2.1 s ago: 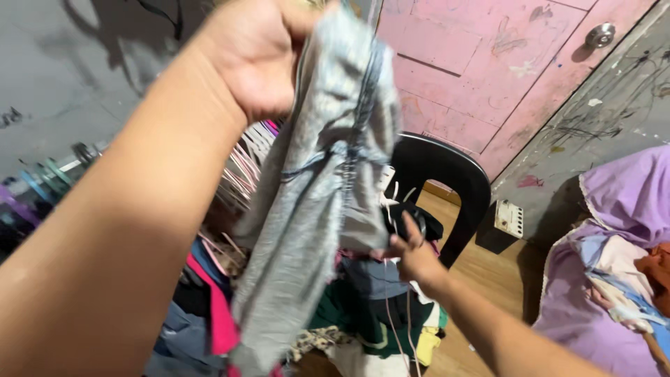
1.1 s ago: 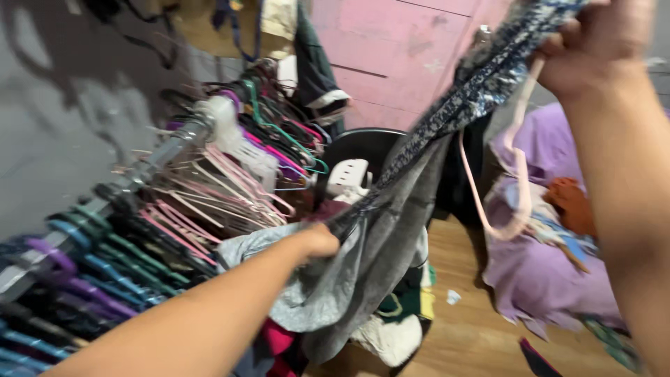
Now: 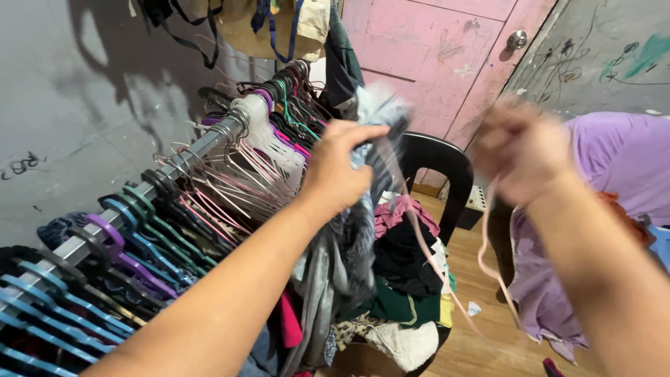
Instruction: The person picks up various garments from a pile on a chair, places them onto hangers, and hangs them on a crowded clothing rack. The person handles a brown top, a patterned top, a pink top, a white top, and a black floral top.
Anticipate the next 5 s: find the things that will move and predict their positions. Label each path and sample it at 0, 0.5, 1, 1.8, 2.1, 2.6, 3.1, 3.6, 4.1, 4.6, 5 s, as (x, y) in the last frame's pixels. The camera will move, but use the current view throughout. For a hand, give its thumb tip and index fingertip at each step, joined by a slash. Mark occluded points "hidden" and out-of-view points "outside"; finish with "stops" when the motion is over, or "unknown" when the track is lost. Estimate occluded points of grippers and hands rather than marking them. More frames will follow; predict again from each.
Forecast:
blue floral patterned top: (340, 241) (340, 258) (356, 207) (339, 224) (336, 201) (373, 154) (371, 225) (383, 215) (355, 245) (361, 248) (358, 264)
pale pink wire hanger: (461, 236) (570, 229) (545, 234) (493, 245) (458, 261) (433, 182) (597, 160) (520, 220) (528, 177) (499, 223) (470, 238)
left hand: (362, 170)/(376, 137) (324, 205)/(344, 211) (337, 111)/(371, 130) (286, 116)/(348, 121) (306, 122)/(336, 150) (335, 219)/(346, 221) (283, 103)/(356, 125) (300, 179)/(296, 193) (284, 75)/(310, 97) (386, 56)/(393, 84) (419, 95)/(414, 116)
right hand: (509, 106)/(518, 124) (556, 122)/(563, 143) (403, 166)/(398, 164) (394, 197)/(399, 183) (425, 122)/(412, 126) outside (493, 119)/(500, 110) (474, 127)/(467, 119) (494, 73)/(478, 94) (479, 125)/(472, 152) (463, 115)/(452, 136)

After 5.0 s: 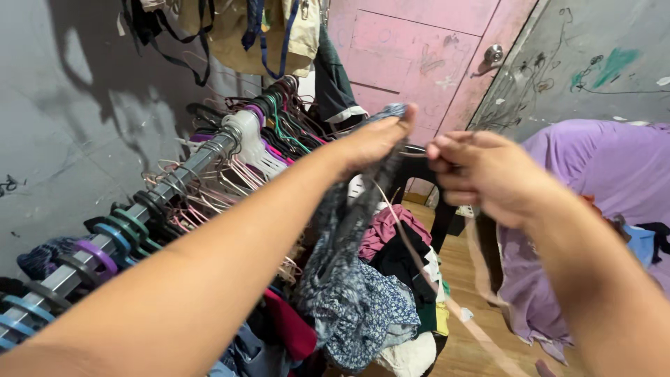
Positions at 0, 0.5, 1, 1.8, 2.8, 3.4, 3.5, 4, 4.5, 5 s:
blue floral patterned top: (351, 278) (363, 243) (392, 282) (432, 287) (356, 301) (301, 278) (301, 281) (314, 317) (329, 299) (268, 237)
pale pink wire hanger: (461, 251) (463, 195) (424, 181) (486, 153) (350, 250) (245, 228) (254, 243) (346, 345) (307, 247) (225, 210)
left hand: (406, 112)/(401, 131) (331, 286)/(321, 263) (442, 262)/(441, 251) (351, 196)/(345, 197) (243, 289)/(224, 258) (249, 289)/(223, 256) (250, 291)/(226, 257) (244, 175)/(250, 176) (245, 173)/(247, 172) (270, 271)/(279, 258)
right hand: (449, 133)/(440, 153) (470, 60)/(477, 40) (410, 118)/(419, 94) (444, 57)/(406, 59) (301, 200)/(303, 214) (208, 180)/(192, 164) (223, 196)/(218, 186) (335, 297)/(328, 313) (271, 206)/(266, 216) (209, 181)/(206, 185)

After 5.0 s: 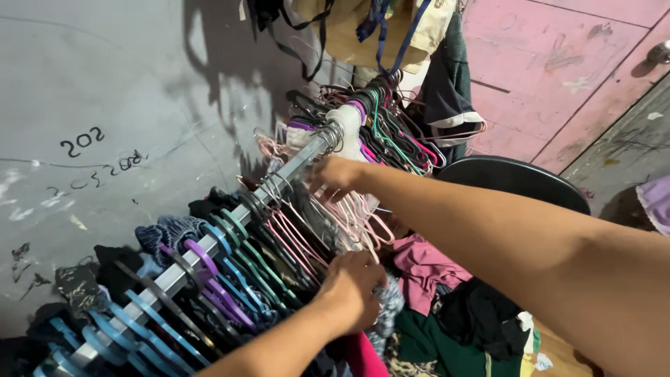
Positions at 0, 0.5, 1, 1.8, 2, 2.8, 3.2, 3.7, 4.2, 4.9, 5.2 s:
blue floral patterned top: (351, 241) (327, 233) (327, 233) (327, 233) (327, 233) (327, 233) (327, 233) (327, 233) (327, 233) (327, 233) hidden
pale pink wire hanger: (319, 209) (308, 221) (308, 221) (308, 221) (308, 221) (308, 221) (308, 221) (308, 221) hidden hidden hidden
dusty pink top: (424, 267) (424, 267) (461, 263) (564, 209) outside (627, 294) (571, 362) outside outside (444, 372) (436, 370)
left hand: (370, 297)/(380, 284) (349, 313)/(347, 287) (390, 325)/(381, 314) (444, 249)/(460, 268) (503, 181)/(504, 188) (564, 211)/(542, 189) (600, 321)/(602, 305) (428, 374)/(418, 364) (430, 351)/(415, 340) (488, 291)/(475, 297) (468, 281)/(468, 292)
right hand: (313, 180)/(308, 183) (340, 210)/(326, 206) (481, 266)/(476, 258) (616, 178)/(584, 174) outside/(657, 178) (623, 184)/(624, 184) (515, 193)/(516, 194) (374, 242)/(379, 251) (396, 203)/(407, 200) (382, 222)/(382, 213) (359, 235)/(365, 231)

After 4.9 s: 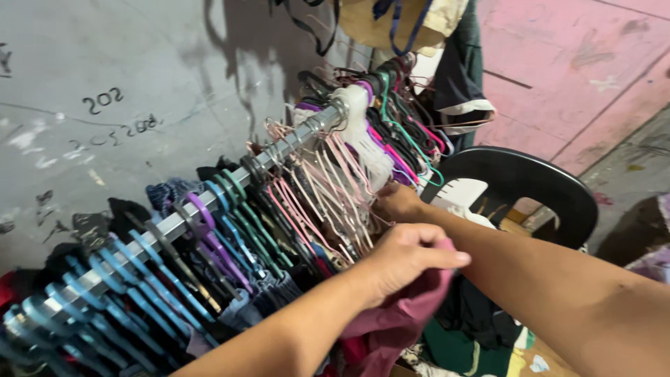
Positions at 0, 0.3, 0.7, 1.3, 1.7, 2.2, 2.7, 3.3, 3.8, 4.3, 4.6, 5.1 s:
dusty pink top: (398, 319) (391, 317) (377, 307) (381, 308) (366, 295) (353, 287) (357, 296) (420, 270) (416, 275) (432, 276) (443, 272) (459, 263)
bright pink wire hanger: hidden (339, 180) (345, 181) (356, 177) (346, 170) (363, 180) (407, 174) (610, 158) (635, 194) outside (617, 181) (476, 208)
left hand: (460, 261)/(449, 267) (441, 249)/(442, 261) (409, 237)/(413, 246) (414, 243)/(417, 246) (375, 207)/(361, 194) (339, 231)/(359, 207) (357, 237)/(338, 209) (401, 180)/(431, 198) (439, 161)/(461, 201) (501, 145)/(522, 206) (500, 146)/(530, 187) (427, 247)/(423, 226)
right hand: (378, 202)/(380, 194) (355, 213)/(362, 210) (362, 206)/(368, 208) (381, 201)/(379, 202) (365, 213)/(362, 218) (386, 207)/(384, 209) (447, 180)/(462, 194) (645, 162)/(624, 169) outside outside (611, 107)/(644, 133) (527, 144)/(563, 160)

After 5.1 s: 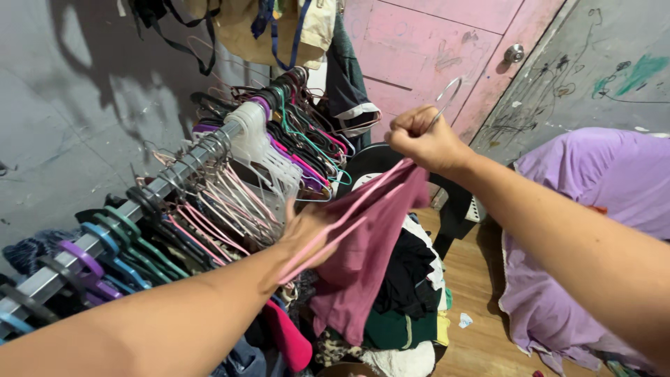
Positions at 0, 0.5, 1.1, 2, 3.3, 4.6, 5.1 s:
dusty pink top: (366, 251) (381, 228) (349, 221) (392, 221) (470, 274) (272, 278) (276, 261)
bright pink wire hanger: (366, 199) (417, 154) (417, 133) (435, 147) (523, 189) (237, 188) (238, 200)
left hand: (340, 245)/(335, 226) (351, 229)/(340, 217) (342, 168)/(305, 168) (237, 164)/(235, 159) (269, 155)/(261, 162) (233, 285)/(234, 278) (245, 281)/(241, 280)
right hand: (393, 136)/(421, 145) (442, 95)/(466, 106) (423, 121)/(425, 131) (443, 120)/(435, 136) (493, 178)/(507, 200) (209, 170)/(209, 181) (233, 208)/(229, 204)

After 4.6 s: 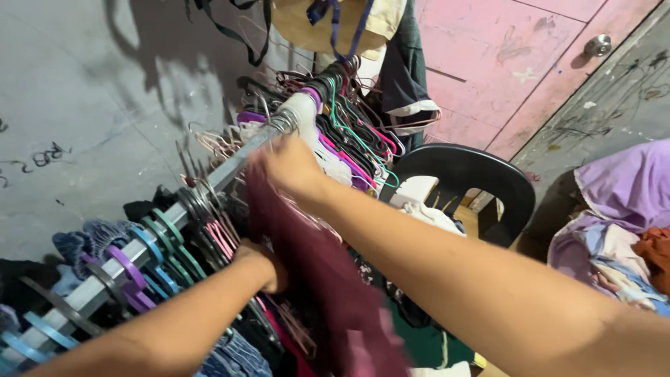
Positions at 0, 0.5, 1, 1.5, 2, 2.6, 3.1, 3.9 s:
dusty pink top: (325, 283) (322, 258) (295, 246) (307, 234) stops
bright pink wire hanger: (288, 178) (283, 187) (267, 191) (248, 196) hidden hidden hidden hidden
small black garment: (460, 288) (460, 288) (460, 288) (460, 288) (464, 277) (591, 207) (567, 193) (413, 110)
left hand: (276, 277)/(276, 268) (289, 275)/(283, 272) (297, 300)/(295, 280) (301, 286)/(306, 277) (372, 285)/(353, 267) (472, 172)/(477, 180) (420, 213)/(426, 224) (451, 11)/(427, 34)
right hand: (262, 159)/(260, 171) (279, 196)/(274, 191) (261, 182)/(254, 177) (413, 234)/(412, 234) (445, 279)/(444, 280) (554, 218)/(537, 231) (560, 132)/(546, 146) outside

